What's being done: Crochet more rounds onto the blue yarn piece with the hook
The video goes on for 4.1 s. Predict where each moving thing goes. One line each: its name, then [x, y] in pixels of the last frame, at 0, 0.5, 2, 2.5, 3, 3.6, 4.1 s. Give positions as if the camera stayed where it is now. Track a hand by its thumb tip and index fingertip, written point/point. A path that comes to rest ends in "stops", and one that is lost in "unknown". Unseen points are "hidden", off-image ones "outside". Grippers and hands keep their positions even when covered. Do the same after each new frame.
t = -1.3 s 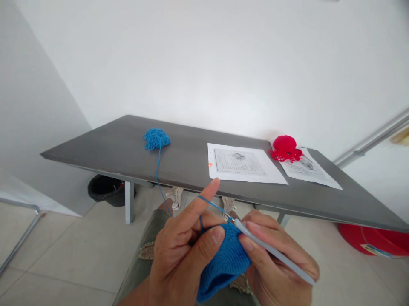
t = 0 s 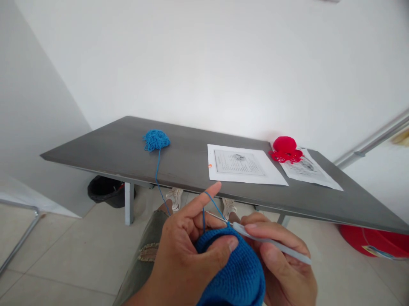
blue crocheted piece: [235, 270] [234, 275] [231, 274] [231, 275] [231, 271] [231, 275] [230, 263]
crochet hook with gray handle: [259, 238] [265, 243] [263, 233] [263, 234] [261, 233] [272, 237] [261, 235]
left hand: [246, 243]/[221, 184] [245, 243]/[226, 186] [248, 248]/[226, 191] [246, 247]/[224, 193] [239, 236]/[221, 187] [242, 243]/[227, 191] [237, 226]/[218, 186]
right hand: [259, 241]/[249, 231] [249, 232]/[251, 229] [259, 233]/[257, 227] [258, 232]/[254, 226] [257, 232]/[254, 222] [267, 234]/[260, 228] [235, 234]/[241, 222]

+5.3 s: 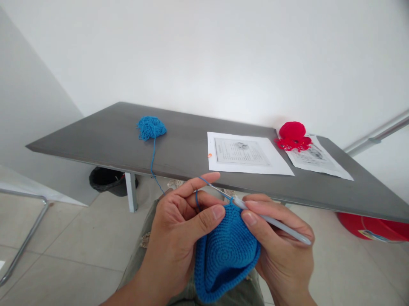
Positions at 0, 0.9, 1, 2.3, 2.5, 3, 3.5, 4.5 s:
blue crocheted piece: [226, 250] [225, 248] [223, 250] [212, 250] [216, 244] [218, 242] [215, 244] [218, 244]
crochet hook with gray handle: [262, 217] [261, 220] [260, 221] [260, 199] [277, 211] [267, 211] [264, 210] [289, 248]
left hand: [232, 209]/[218, 176] [238, 214]/[218, 174] [237, 217]/[217, 174] [230, 219]/[221, 177] [231, 210]/[214, 169] [233, 211]/[211, 169] [232, 215]/[197, 161] [224, 210]/[188, 157]
right hand: [239, 211]/[250, 206] [238, 215]/[247, 210] [239, 218]/[246, 210] [275, 187]/[258, 192] [262, 207]/[257, 193] [235, 211]/[246, 203] [234, 212]/[244, 203] [271, 232]/[277, 226]

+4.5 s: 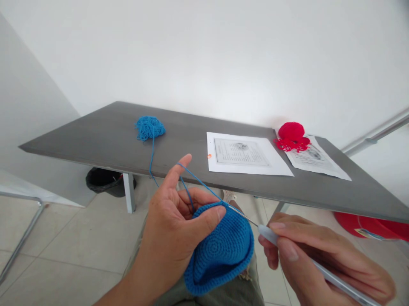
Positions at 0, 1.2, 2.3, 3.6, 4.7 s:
blue crocheted piece: [220, 248] [221, 252] [220, 257] [218, 260] [217, 261]
crochet hook with gray handle: [293, 252] [296, 255] [298, 254] [304, 260] [307, 261]
left hand: [226, 213]/[188, 158] [226, 206]/[177, 155] [226, 210]/[179, 156] [226, 214]/[187, 152] [224, 215]/[188, 153]
right hand: [274, 236]/[281, 230] [275, 236]/[281, 231] [275, 235]/[279, 230] [280, 238]/[285, 236] [282, 239]/[286, 236]

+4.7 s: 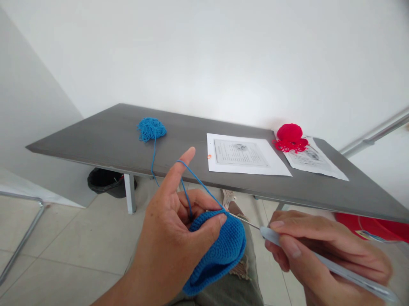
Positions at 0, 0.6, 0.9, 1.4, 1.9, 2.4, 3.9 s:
blue crocheted piece: [217, 252] [220, 255] [220, 253] [219, 252] [215, 254] [211, 261] [216, 266]
crochet hook with gray handle: [299, 251] [291, 244] [277, 233] [264, 234] [260, 240] [257, 242] [265, 246]
left hand: [224, 211]/[189, 153] [227, 208]/[191, 153] [232, 207]/[192, 157] [233, 210]/[175, 158] [221, 193]/[172, 158] [215, 183]/[178, 153] [223, 218]/[176, 158]
right hand: [277, 232]/[280, 229] [272, 232]/[273, 225] [276, 229]/[266, 219] [265, 237]/[254, 220] [242, 239]/[248, 227] [239, 246]/[246, 232] [246, 248]/[255, 236]

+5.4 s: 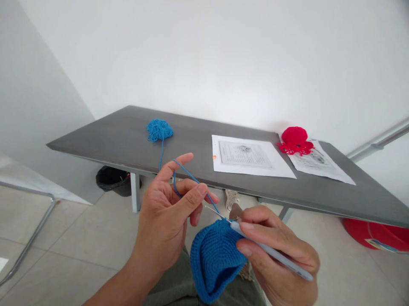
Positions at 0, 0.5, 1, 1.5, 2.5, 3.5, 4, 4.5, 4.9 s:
blue crocheted piece: [216, 258] [214, 257] [224, 255] [226, 258] [225, 253] [225, 252] [222, 253] [210, 251] [210, 251]
crochet hook with gray handle: [259, 243] [257, 247] [266, 237] [279, 236] [294, 248] [270, 251] [273, 253] [257, 259] [264, 248]
left hand: [216, 181]/[191, 156] [216, 181]/[188, 150] [235, 215]/[198, 162] [236, 216]/[195, 161] [228, 207]/[190, 155] [237, 207]/[187, 157] [234, 207]/[175, 159] [235, 211]/[188, 158] [223, 198]/[188, 157]
right hand: [236, 241]/[243, 227] [232, 241]/[239, 230] [241, 231]/[248, 218] [269, 238]/[260, 223] [273, 229]/[269, 233] [252, 239]/[249, 236] [249, 238]/[253, 231] [240, 251]/[246, 240] [243, 244]/[251, 233]

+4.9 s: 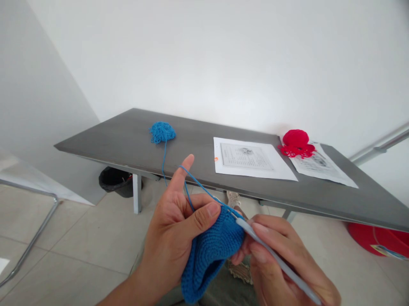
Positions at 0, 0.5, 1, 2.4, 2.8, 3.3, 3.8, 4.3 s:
blue crocheted piece: [212, 249] [212, 250] [213, 250] [193, 188] [178, 178] [200, 210] [216, 239] [220, 222]
crochet hook with gray handle: [265, 247] [268, 238] [271, 241] [213, 185] [196, 171] [224, 211] [261, 241] [254, 208]
left hand: [225, 197]/[190, 158] [225, 196]/[193, 161] [225, 195]/[191, 158] [189, 157]/[185, 144] [177, 148]/[173, 139] [212, 170]/[199, 152] [230, 195]/[215, 174] [226, 184]/[212, 170]
right hand: [245, 243]/[252, 232] [256, 229]/[249, 217] [256, 231]/[253, 218] [191, 205]/[192, 223] [202, 216]/[198, 229] [224, 232]/[220, 203] [239, 226]/[241, 211] [247, 200]/[243, 194]

